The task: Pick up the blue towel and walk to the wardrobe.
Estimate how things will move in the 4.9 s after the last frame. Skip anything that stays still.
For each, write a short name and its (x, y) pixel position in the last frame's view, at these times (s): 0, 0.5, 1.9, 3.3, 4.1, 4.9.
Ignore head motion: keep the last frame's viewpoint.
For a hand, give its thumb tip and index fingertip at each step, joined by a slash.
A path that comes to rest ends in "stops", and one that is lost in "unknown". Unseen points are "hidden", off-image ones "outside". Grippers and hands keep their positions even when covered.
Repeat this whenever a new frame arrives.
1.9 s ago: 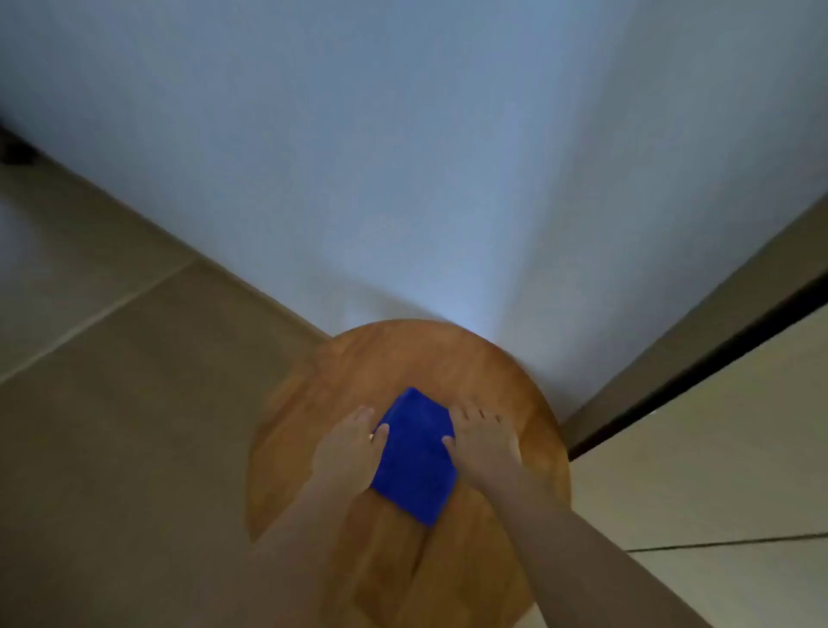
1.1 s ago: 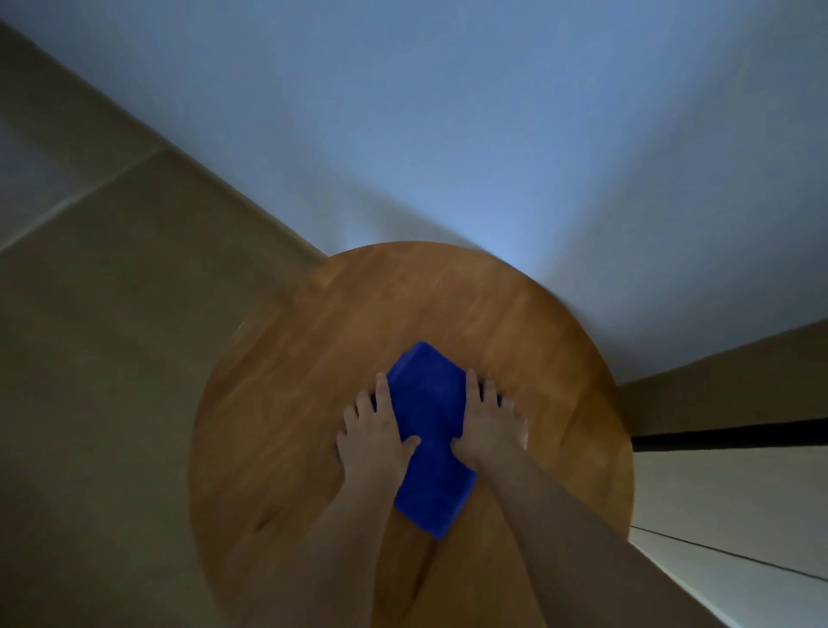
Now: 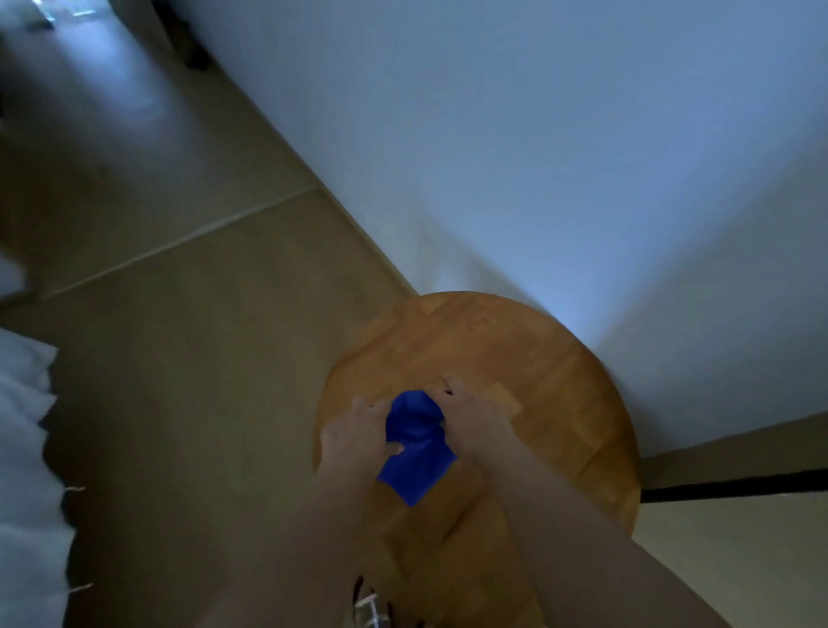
blue towel: (415, 444) (185, 399) (33, 122) outside outside outside
left hand: (404, 439)/(391, 403) (149, 398)/(144, 373) outside outside outside outside
right hand: (447, 413)/(428, 377) (199, 353)/(192, 338) (24, 71)/(19, 62) outside outside outside

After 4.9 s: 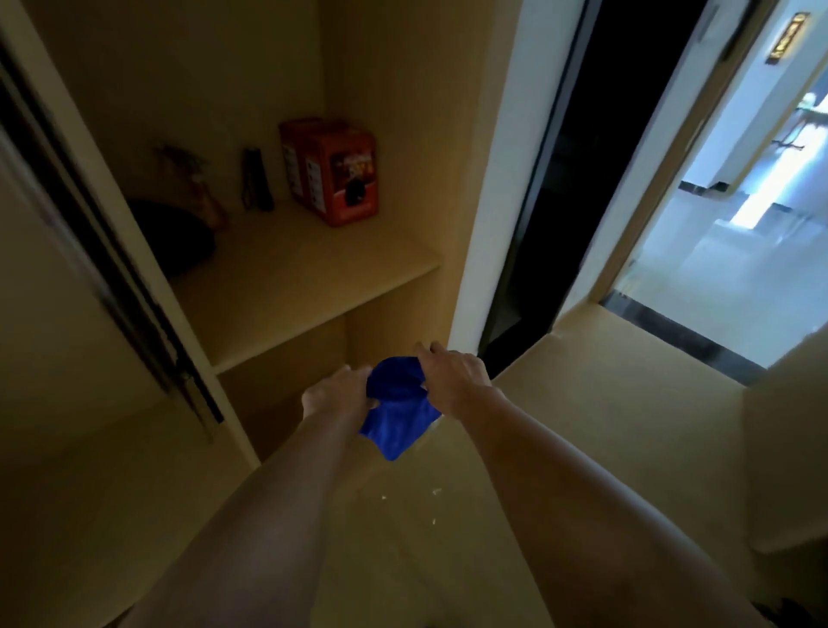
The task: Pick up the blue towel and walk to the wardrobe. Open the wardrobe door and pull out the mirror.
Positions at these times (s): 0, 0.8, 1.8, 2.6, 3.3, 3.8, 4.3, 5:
blue towel: (397, 405) (323, 289) (309, 275) (318, 282) stops
full-length framed mirror: (71, 285) (71, 285) (71, 285) outside (8, 85) (21, 126) (18, 112) (94, 87)
left hand: (375, 392)/(368, 371) (291, 280)/(266, 266) (224, 336)/(218, 341) (102, 351)/(89, 323) (72, 438)/(81, 391) (139, 525)/(140, 474) (160, 545)/(172, 499) (154, 571)/(159, 521)
right hand: (426, 377)/(419, 348) (341, 244)/(347, 225) (261, 295)/(259, 307) (118, 302)/(100, 257) (99, 335)/(123, 305) (166, 404)/(170, 357) (244, 442)/(239, 398) (327, 365)/(339, 352)

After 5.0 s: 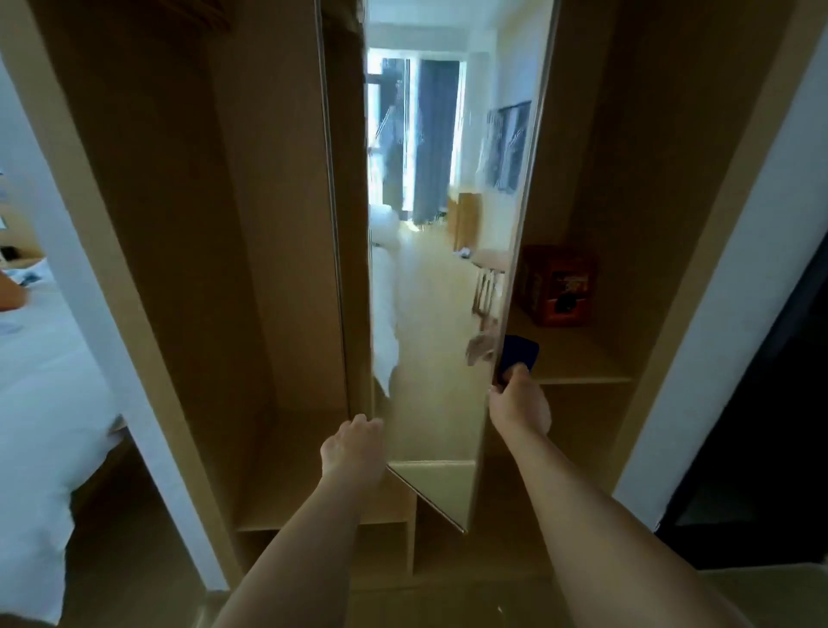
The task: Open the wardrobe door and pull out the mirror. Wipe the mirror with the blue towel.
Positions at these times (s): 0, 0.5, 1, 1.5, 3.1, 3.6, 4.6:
blue towel: (516, 355) (516, 355) (516, 355) (516, 355) (516, 355) (513, 352) (483, 408)
full-length framed mirror: (442, 227) (426, 224) (423, 222) (409, 203) stops
left hand: (371, 444)/(381, 425) (371, 445)/(381, 430) (358, 426)/(350, 395) (332, 384)/(294, 343) (474, 392)/(480, 383) (500, 388)/(502, 369) (467, 367)/(488, 415)
right hand: (492, 385)/(503, 381) (513, 369)/(512, 374) (507, 366)/(511, 360) (490, 345)/(511, 332) (524, 364)/(533, 371) (522, 370)/(525, 368) (505, 391)/(495, 382)

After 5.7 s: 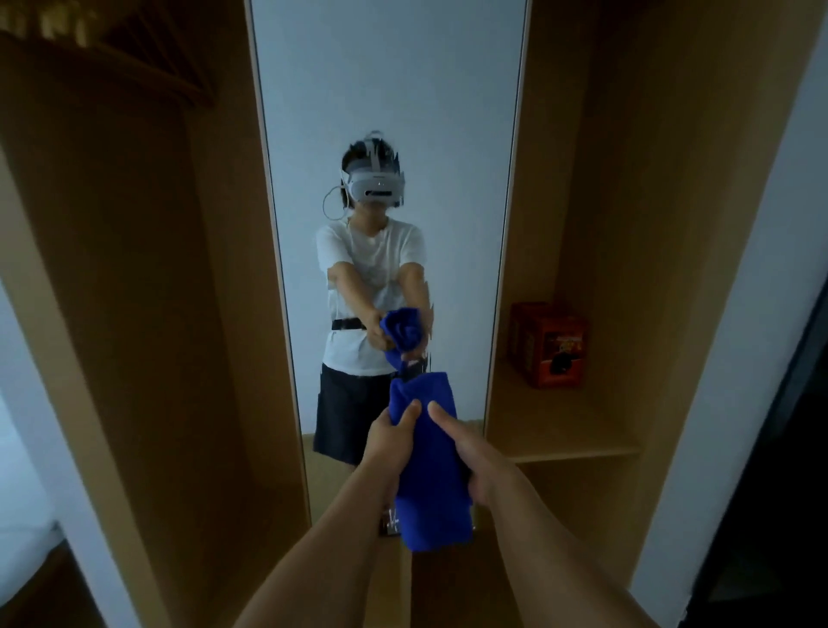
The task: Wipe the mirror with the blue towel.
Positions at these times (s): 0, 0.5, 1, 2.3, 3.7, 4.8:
blue towel: (430, 462) (385, 348) (355, 204) outside outside (399, 2)
left hand: (417, 400)/(422, 405) (369, 267)/(377, 281) (311, 140)/(297, 122) (242, 35)/(251, 55) (244, 27)/(259, 42) (245, 34)/(271, 58)
right hand: (424, 408)/(415, 423) (369, 287)/(374, 284) (331, 139)/(342, 120) outside outside outside

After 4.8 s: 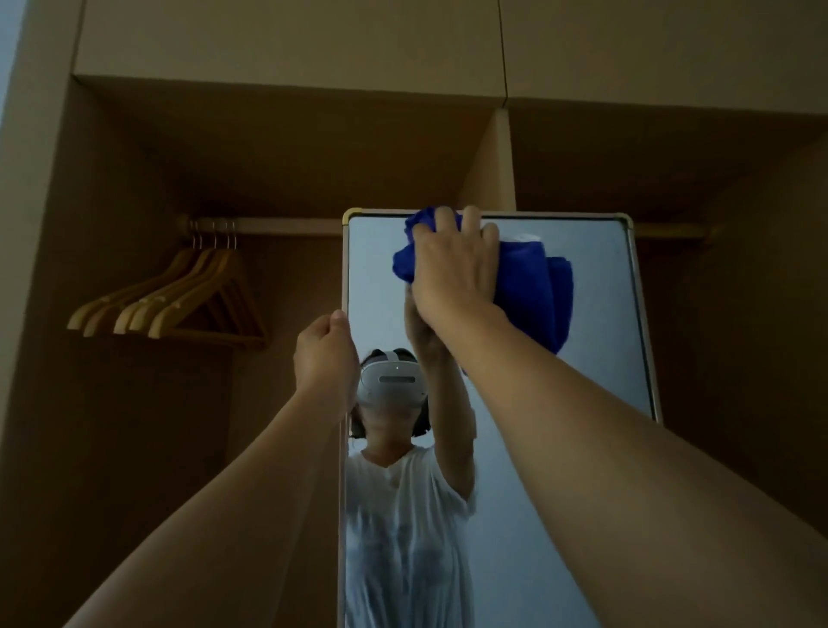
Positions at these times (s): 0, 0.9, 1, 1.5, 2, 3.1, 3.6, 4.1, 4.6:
blue towel: (494, 274) (558, 277) (576, 280) (635, 281) (664, 292) (617, 312) (551, 300) (447, 285) (434, 294)
left hand: (333, 310)/(355, 329) (325, 310)/(348, 328) (326, 309)/(339, 319) (324, 308)/(341, 317) (321, 312)/(338, 326) (332, 309)/(354, 334) (334, 306)/(348, 321) (334, 306)/(357, 327) (328, 307)/(356, 326)
right hand: (420, 265)/(425, 232) (491, 253)/(494, 225) (514, 250)/(519, 224) (571, 254)/(583, 224) (598, 262)/(621, 234) (556, 270)/(580, 248) (485, 274)/(505, 237) (386, 266)/(384, 226) (360, 289)/(355, 254)

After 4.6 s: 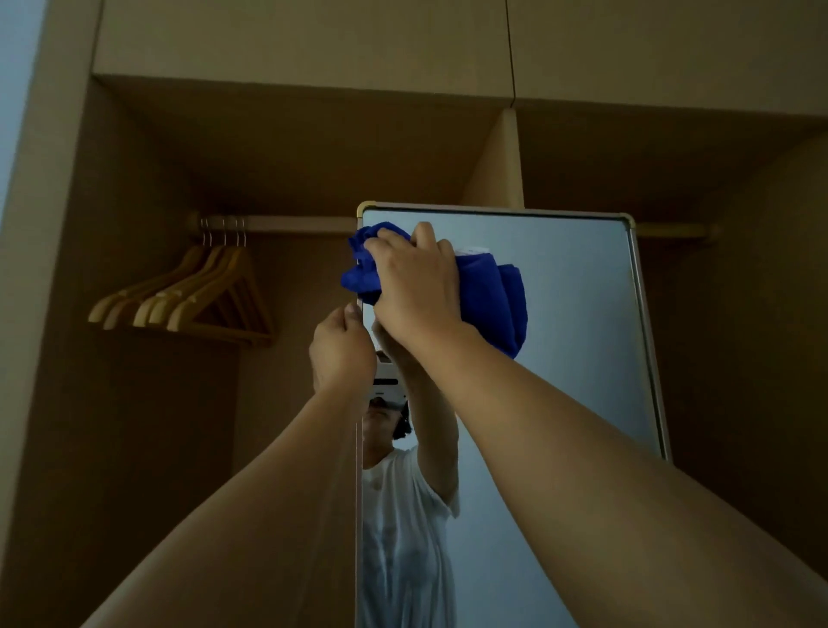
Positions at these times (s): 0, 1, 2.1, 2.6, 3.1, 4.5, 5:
blue towel: (446, 289) (458, 320) (521, 326) (534, 363) (571, 307) (651, 326) (657, 375)
right hand: (375, 284)/(371, 250) (395, 316)/(387, 278) (458, 327)/(450, 279) (475, 356)/(471, 315) (524, 297)/(527, 249) (613, 289)/(628, 243) (619, 338)/(633, 297)

